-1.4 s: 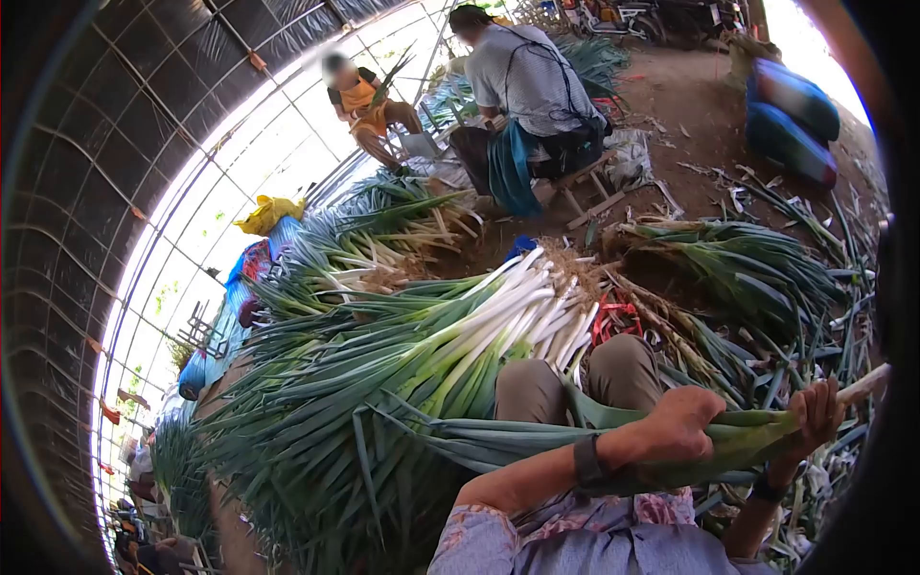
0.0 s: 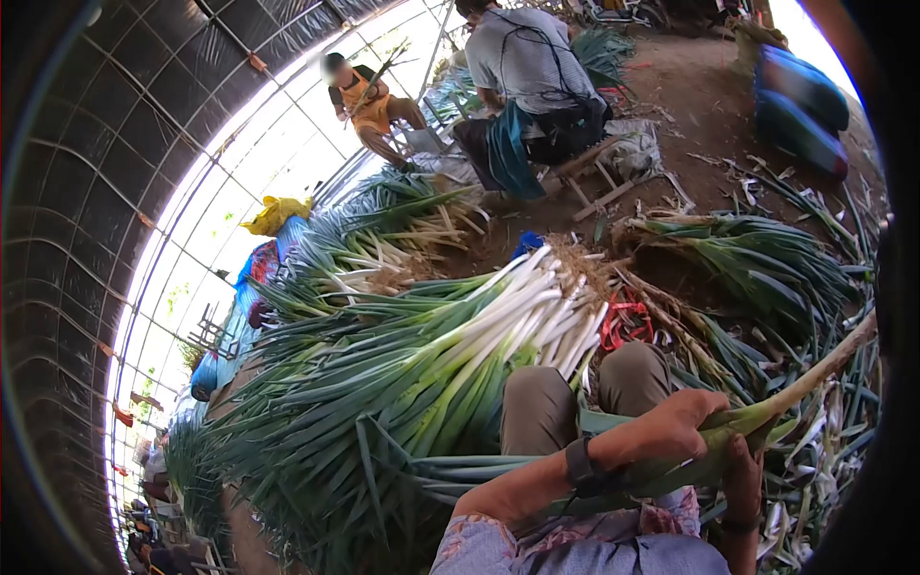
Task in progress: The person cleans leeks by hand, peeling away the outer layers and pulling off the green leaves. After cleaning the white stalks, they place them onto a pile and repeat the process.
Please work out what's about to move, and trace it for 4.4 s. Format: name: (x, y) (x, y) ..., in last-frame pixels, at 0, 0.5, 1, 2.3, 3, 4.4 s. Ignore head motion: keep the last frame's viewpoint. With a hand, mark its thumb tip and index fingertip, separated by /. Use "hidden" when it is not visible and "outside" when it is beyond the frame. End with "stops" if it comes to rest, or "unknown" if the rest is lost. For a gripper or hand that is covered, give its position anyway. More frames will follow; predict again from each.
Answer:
long leek with green leaves: (704, 446) (702, 442) (705, 445) (696, 443) (687, 401) (652, 499)
left hand: (708, 444)/(721, 415) (699, 429)/(714, 405) (702, 447)/(717, 420) (673, 458)/(693, 409) (661, 435)/(676, 404) (587, 534)/(601, 515)
right hand: (738, 436)/(750, 403) (725, 430)/(726, 407) (725, 447)/(721, 427) (745, 416)/(738, 410) (720, 386)/(712, 358) (868, 361)/(868, 370)

